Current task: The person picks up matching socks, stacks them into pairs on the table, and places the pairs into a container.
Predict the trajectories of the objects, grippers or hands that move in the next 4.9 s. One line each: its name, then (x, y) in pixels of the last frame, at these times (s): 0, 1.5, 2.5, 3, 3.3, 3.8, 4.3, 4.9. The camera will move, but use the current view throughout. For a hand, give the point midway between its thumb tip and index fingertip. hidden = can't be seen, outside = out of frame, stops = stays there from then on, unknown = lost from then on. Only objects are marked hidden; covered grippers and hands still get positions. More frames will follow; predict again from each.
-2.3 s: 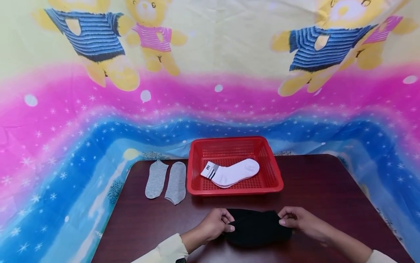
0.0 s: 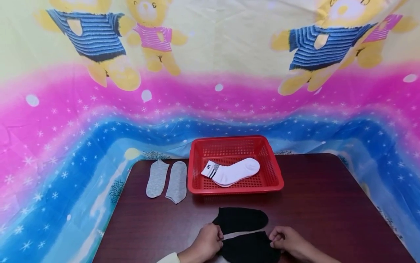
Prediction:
left hand: (224, 243) (251, 249) (248, 241) (233, 231) (228, 238) (221, 245) (224, 248) (223, 249)
right hand: (275, 245) (247, 241) (261, 243) (274, 246) (275, 244) (269, 241) stops

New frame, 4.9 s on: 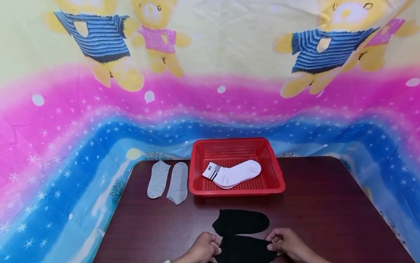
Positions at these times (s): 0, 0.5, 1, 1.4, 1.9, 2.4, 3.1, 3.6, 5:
black ankle sock: (245, 250) (244, 239) (243, 224) (242, 222) (242, 222) (242, 222) (242, 223) (243, 219) (236, 164)
black ankle sock: (241, 222) (241, 222) (241, 222) (241, 222) (241, 222) (241, 223) (242, 224) (243, 221) (235, 165)
left hand: (224, 251) (224, 238) (221, 223) (221, 222) (220, 222) (221, 221) (221, 223) (224, 218) (217, 164)
right hand: (270, 246) (271, 234) (267, 215) (264, 214) (264, 216) (263, 213) (262, 219) (263, 213) (255, 154)

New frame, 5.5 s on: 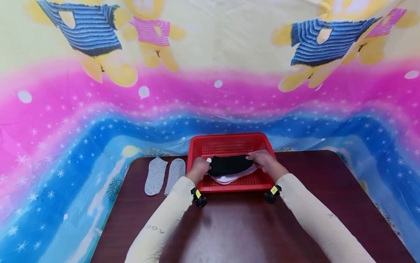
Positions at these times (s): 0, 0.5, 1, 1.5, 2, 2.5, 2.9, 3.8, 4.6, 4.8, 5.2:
grey ankle sock: (176, 174) (176, 174) (176, 174) (176, 174) (176, 174) (176, 174) (176, 174) (176, 178) (183, 202) (190, 210) (204, 215)
left hand: (211, 166) (211, 171) (213, 171) (206, 162) (185, 167) (169, 191) (180, 201) (178, 198) (205, 214) (216, 217) (210, 211)
right hand: (249, 157) (249, 163) (253, 160) (258, 158) (268, 167) (271, 182) (275, 186) (275, 187) (276, 188) (276, 188) (270, 190)

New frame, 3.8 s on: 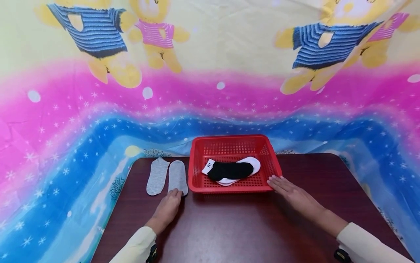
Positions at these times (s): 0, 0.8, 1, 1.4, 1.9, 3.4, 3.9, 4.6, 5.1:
grey ankle sock: (178, 178) (185, 202) (191, 210) (205, 215) (204, 215) (203, 212) (217, 214) (232, 212) (237, 217)
left hand: (180, 198) (206, 214) (217, 218) (211, 211) (184, 200) (187, 201) (197, 204) (209, 206) (218, 213)
right hand: (277, 189) (278, 190) (278, 190) (272, 191) (239, 214) (221, 215) (237, 215) (258, 206) (263, 210)

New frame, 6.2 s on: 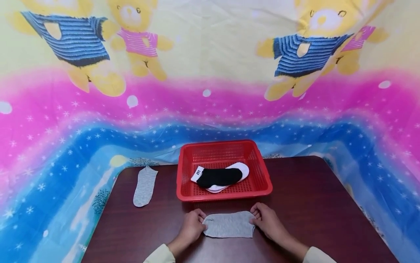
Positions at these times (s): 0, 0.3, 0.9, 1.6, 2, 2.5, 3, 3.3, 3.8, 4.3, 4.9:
left hand: (207, 226) (207, 225) (217, 235) (214, 231) (214, 229) (214, 225) (212, 219) (212, 219) (209, 220) stops
right hand: (253, 218) (251, 219) (248, 237) (249, 230) (249, 228) (254, 223) (254, 214) (254, 210) (251, 213) stops

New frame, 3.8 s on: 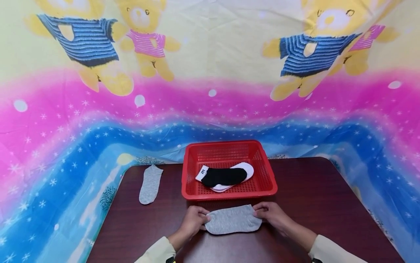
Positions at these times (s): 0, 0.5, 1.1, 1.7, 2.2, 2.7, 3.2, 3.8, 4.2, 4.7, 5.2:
grey ankle sock: (150, 184) (150, 184) (150, 184) (150, 184) (150, 184) (151, 182) (150, 182) (149, 185) (155, 197) (168, 217) (183, 229)
left hand: (213, 219) (212, 221) (211, 218) (202, 216) (162, 198) (156, 196) (154, 197) (152, 205) (166, 215) (186, 228) (185, 224)
right hand: (256, 213) (256, 216) (255, 214) (257, 213) (264, 195) stops

